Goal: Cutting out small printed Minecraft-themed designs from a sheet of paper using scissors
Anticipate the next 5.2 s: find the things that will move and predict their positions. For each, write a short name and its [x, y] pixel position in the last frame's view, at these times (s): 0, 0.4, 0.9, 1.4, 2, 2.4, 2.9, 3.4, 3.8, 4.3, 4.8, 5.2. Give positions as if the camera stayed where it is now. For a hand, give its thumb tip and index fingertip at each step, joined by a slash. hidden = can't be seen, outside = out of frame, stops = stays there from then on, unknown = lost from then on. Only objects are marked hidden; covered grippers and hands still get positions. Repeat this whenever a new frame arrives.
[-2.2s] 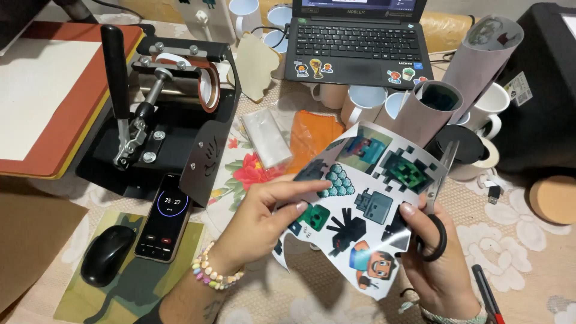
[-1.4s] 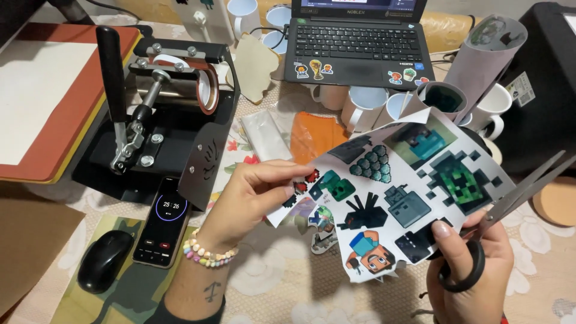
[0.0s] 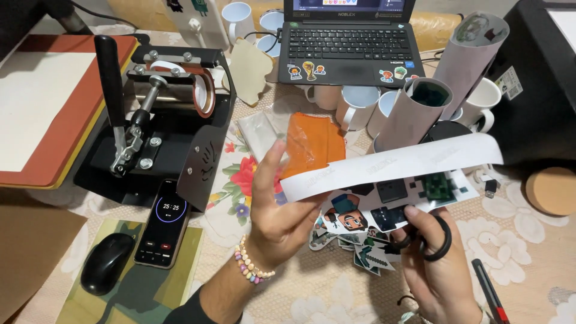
printed Minecraft paper sheet: [392, 184] [401, 190] [386, 194] [369, 196] [360, 174] [360, 186] [355, 191] [353, 189] [352, 189] [353, 189] [350, 191] [347, 195]
black-handled scissors: [425, 232] [410, 237] [404, 241] [400, 256] [377, 280] [378, 258] [381, 256] [379, 256] [381, 256] [380, 256] [381, 258] [381, 262]
left hand: [319, 196]/[325, 185] [316, 192]/[298, 136] [316, 210]/[299, 222] [325, 227]/[329, 163] [307, 222]/[306, 205] [310, 229]/[320, 202] [307, 227]/[319, 171] [307, 228]/[317, 171] [308, 226]/[317, 171] [308, 227]/[318, 172] [305, 226]/[318, 165] [298, 226]/[315, 163]
right hand: [409, 208]/[423, 216] [393, 215]/[400, 199] [380, 222]/[375, 199] [369, 233]/[372, 218] [364, 302]/[366, 315] [346, 287]/[363, 281] [347, 283]/[363, 277] [348, 282]/[366, 279] [350, 282]/[367, 279] [349, 283]/[368, 280] [354, 283]/[368, 286] [354, 288]/[370, 293]

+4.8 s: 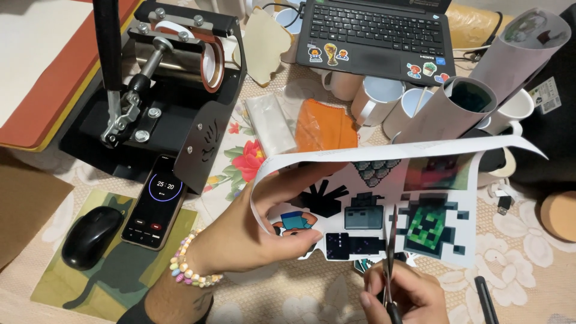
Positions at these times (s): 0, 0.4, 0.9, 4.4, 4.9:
printed Minecraft paper sheet: [378, 200] [375, 203] [385, 223] [425, 239] [387, 244]
black-handled scissors: [390, 268] [389, 272] [397, 279] hidden hidden
left hand: [321, 231]/[344, 165] [313, 230]/[342, 163] [323, 251]/[352, 181] [352, 269]/[375, 218] [355, 251]/[350, 207]
right hand: [358, 291]/[372, 295] [357, 295]/[373, 302] [361, 303]/[372, 292] unknown

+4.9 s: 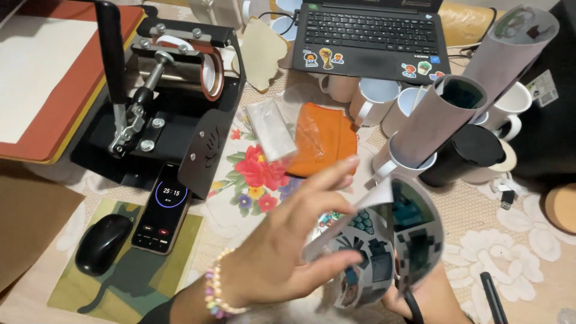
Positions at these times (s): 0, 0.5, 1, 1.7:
printed Minecraft paper sheet: [378, 243] [394, 251] [334, 296] [321, 276]
black-handled scissors: hidden hidden [373, 296] [369, 281]
left hand: [348, 251]/[340, 208] [335, 243]/[382, 214] [326, 258]/[308, 268] [278, 259]/[340, 234]

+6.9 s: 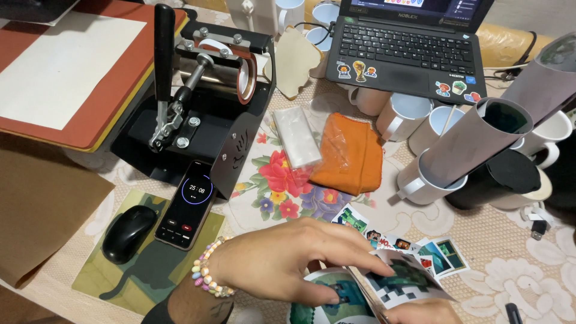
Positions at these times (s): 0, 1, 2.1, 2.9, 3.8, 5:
printed Minecraft paper sheet: [364, 290] [346, 300] [375, 259] [421, 142] [334, 172] [359, 194]
black-handled scissors: [371, 297] [446, 242] [464, 235] [459, 247] [379, 296] [385, 299]
green creeper paper cutout: [402, 279] [400, 238] hidden hidden hidden hidden
left hand: [343, 296]/[389, 274] [332, 259]/[377, 233] [328, 232]/[388, 213] [407, 256]/[378, 208] [364, 223]/[315, 238] [378, 244]/[371, 218]
right hand: outside [416, 246]/[428, 248] [416, 240]/[443, 248] [423, 222]/[432, 201] [348, 316]/[358, 293] [360, 319]/[369, 322]

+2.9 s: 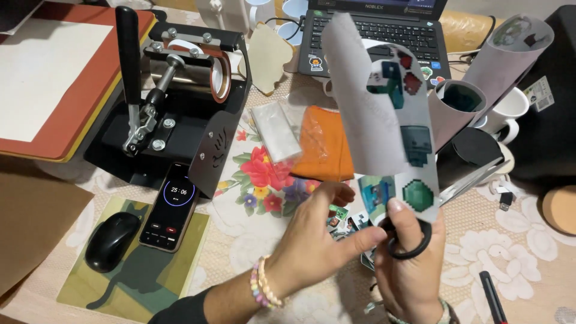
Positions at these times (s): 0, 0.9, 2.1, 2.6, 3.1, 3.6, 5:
printed Minecraft paper sheet: [387, 126] [310, 162] [333, 180] [338, 199] [342, 201] [348, 209] [358, 227]
black-handled scissors: [428, 221] [363, 277] [368, 278] [373, 276] [374, 274] [378, 281] [402, 257]
left hand: [379, 234]/[354, 192] [342, 208]/[296, 226] [354, 226]/[347, 202] [364, 245]/[361, 210] [365, 247]/[364, 226] [371, 254]/[368, 222] [372, 244]/[367, 218]
right hand: [394, 201]/[402, 181] [335, 298]/[343, 276] [346, 300]/[354, 302] [348, 301]/[353, 299] [352, 298]/[356, 297] [358, 299]/[390, 267] [369, 275]/[392, 240]

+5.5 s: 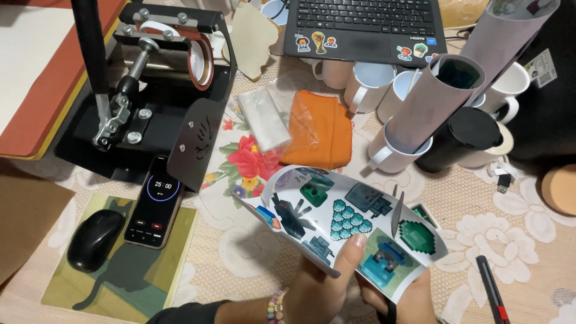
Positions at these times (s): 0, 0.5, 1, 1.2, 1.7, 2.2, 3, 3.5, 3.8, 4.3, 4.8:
printed Minecraft paper sheet: [347, 225] [351, 230] [342, 230] [328, 200] [350, 186] [354, 189] [358, 198] [354, 196] [353, 196] [351, 201] [356, 218]
black-handled scissors: [393, 238] [387, 257] [380, 276] [377, 284] [368, 274] [373, 272] [373, 275] [371, 271] [371, 271] [370, 271] [381, 278]
left hand: [362, 240]/[359, 211] [367, 243]/[373, 254] [361, 234]/[362, 235] [349, 217]/[342, 193] [339, 247]/[323, 246] [341, 245]/[315, 246] [342, 250]/[320, 251] [343, 249]/[315, 250] [350, 249]/[321, 250] [352, 245]/[317, 247] [360, 252]/[327, 255]

